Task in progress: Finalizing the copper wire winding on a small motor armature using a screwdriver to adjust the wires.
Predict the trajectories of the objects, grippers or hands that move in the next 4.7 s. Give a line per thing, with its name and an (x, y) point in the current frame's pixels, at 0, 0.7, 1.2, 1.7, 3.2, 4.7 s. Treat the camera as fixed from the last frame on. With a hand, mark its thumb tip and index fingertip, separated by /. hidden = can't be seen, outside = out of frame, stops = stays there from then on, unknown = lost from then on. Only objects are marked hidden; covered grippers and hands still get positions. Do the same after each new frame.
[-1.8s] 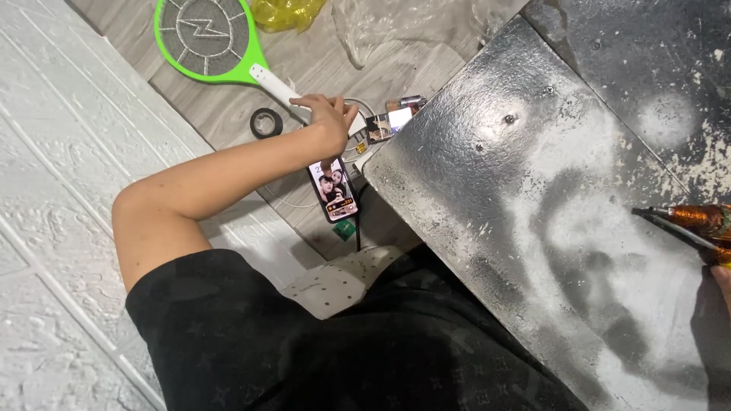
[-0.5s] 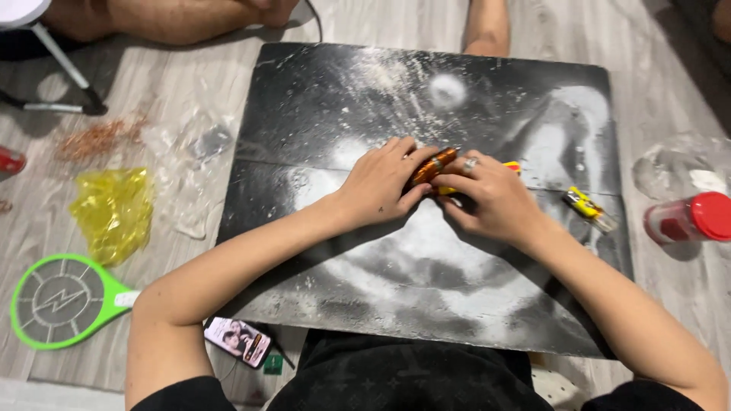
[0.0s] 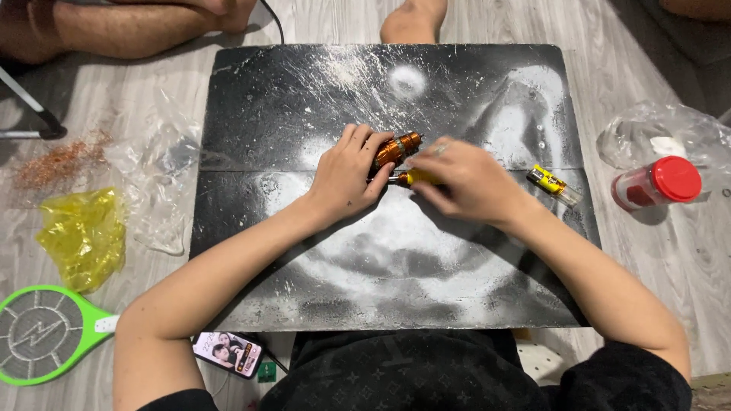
green and white electric fly swatter: (66, 331) (66, 331) (66, 331) (66, 331) (7, 340) outside
left hand: (391, 162)/(390, 137) (392, 165)/(389, 138) (335, 173)/(326, 118) (103, 312)/(125, 346) (81, 315)/(84, 307) (50, 315)/(35, 327)
right hand: (412, 183)/(406, 170) (380, 292)/(353, 267) (365, 282)/(346, 271) stops

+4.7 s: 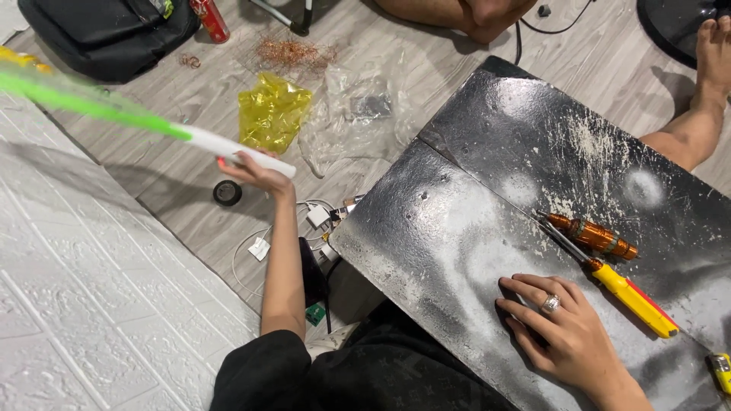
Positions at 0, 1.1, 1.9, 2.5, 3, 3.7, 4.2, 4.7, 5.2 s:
copper-wound motor armature: (592, 235) (592, 235) (592, 235) (605, 238) (598, 236) (616, 229) (642, 279) (642, 277) (697, 256)
yellow and red screwdriver: (618, 285) (618, 285) (618, 285) (618, 277) (629, 285) (646, 273) (632, 261) (640, 250) (707, 238)
green and white electric fly swatter: (131, 119) (174, 148) (198, 158) (243, 173) stops
left hand: (239, 154)/(221, 154) (230, 167)/(246, 162) (255, 156)/(226, 157) (557, 246)/(598, 227) (580, 240)/(632, 234) (604, 231)/(637, 220) (641, 288)/(676, 284) (647, 287)/(672, 288) (698, 261)/(721, 263)
right hand: (510, 322)/(497, 304) (509, 320)/(499, 302) (519, 321)/(505, 301) (608, 279)/(624, 276) (614, 274)/(610, 261) (614, 270)/(604, 258) (624, 260)/(636, 243) (633, 252)/(643, 237) (684, 238)/(701, 222)

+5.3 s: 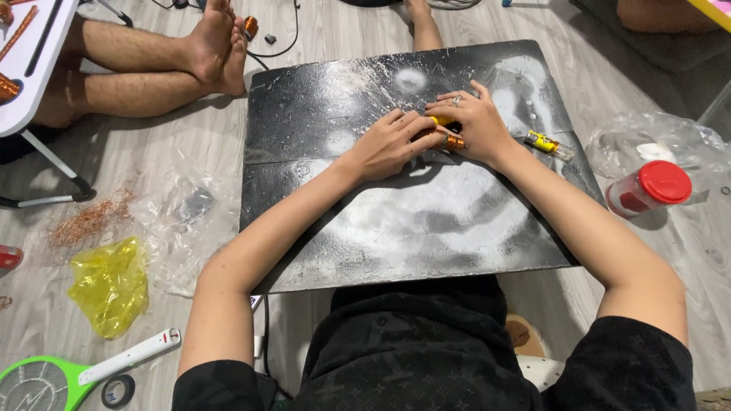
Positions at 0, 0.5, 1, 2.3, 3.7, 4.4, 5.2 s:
copper-wound motor armature: (440, 137) (430, 160) (416, 187) (412, 177) (408, 175) (399, 169) (394, 164)
yellow and red screwdriver: (440, 120) (436, 136) (420, 153) (416, 141) (429, 147) (426, 151) (421, 174)
left hand: (431, 146)/(443, 134) (420, 166)/(433, 150) (408, 194)/(419, 179) (410, 187)/(411, 166) (402, 184)/(404, 160) (399, 181)/(392, 162) (391, 178)/(392, 152)
right hand: (432, 129)/(430, 114) (425, 144)/(429, 129) (412, 162)/(414, 147) (405, 156)/(403, 157) (404, 151)/(409, 141) (410, 155)/(411, 146) (408, 177)/(406, 171)

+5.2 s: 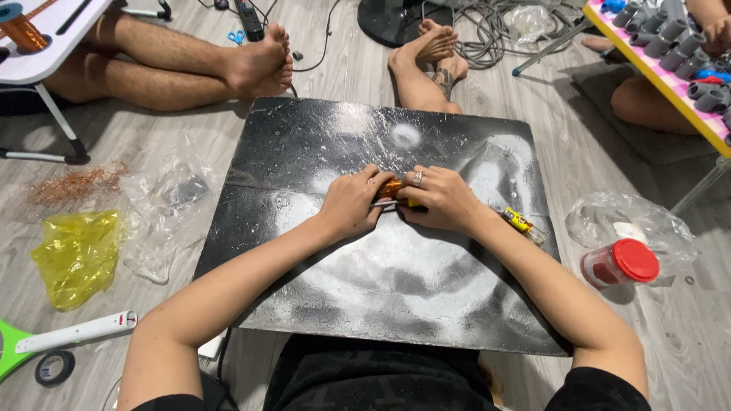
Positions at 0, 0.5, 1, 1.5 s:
copper-wound motor armature: (392, 188) (390, 184) (386, 167) (405, 196)
yellow and red screwdriver: (415, 202) (414, 197) (401, 189) (411, 173)
left hand: (386, 202)/(392, 178) (387, 196)/(389, 176) (378, 178)/(381, 161) (399, 203)/(401, 185)
right hand: (402, 204)/(402, 198) (390, 207)/(396, 199) (394, 195)/(396, 190) (405, 179)/(411, 168)

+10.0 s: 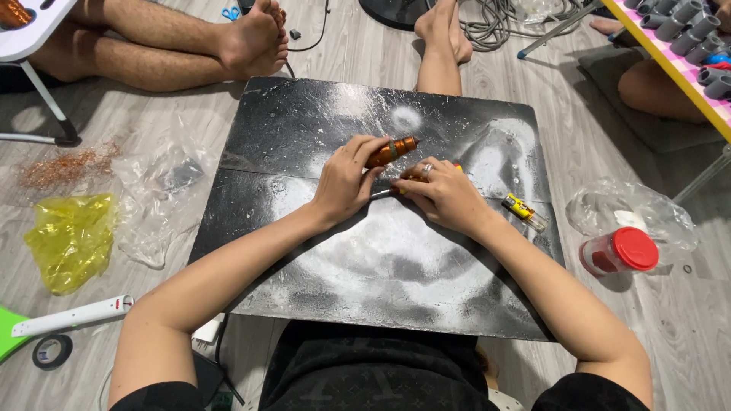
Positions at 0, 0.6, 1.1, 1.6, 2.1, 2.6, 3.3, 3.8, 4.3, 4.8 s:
copper-wound motor armature: (389, 152) (410, 201) (399, 176) (405, 173) (416, 196) (419, 196) (413, 192) (408, 185) (402, 169) (400, 162)
yellow and red screwdriver: (417, 183) (430, 161) (427, 185) (430, 203) (435, 213) (433, 182) (436, 186) (428, 192) (428, 197) (423, 216)
left hand: (383, 167)/(388, 141) (405, 209)/(412, 189) (392, 185)/(396, 164) (392, 182)/(402, 157) (400, 198)/(412, 181) (409, 196)/(419, 189) (406, 198)/(408, 184) (397, 188)/(401, 169) (392, 180)/(390, 159) (393, 178)/(388, 154)
right hand: (406, 190)/(397, 184) (424, 166)/(417, 150) (416, 192)/(410, 176) (418, 207)/(406, 194) (434, 225)/(443, 214) (432, 190)/(431, 176) (427, 204)/(432, 182) (418, 204)/(417, 178) (426, 202)/(415, 187) (412, 224)/(403, 203)

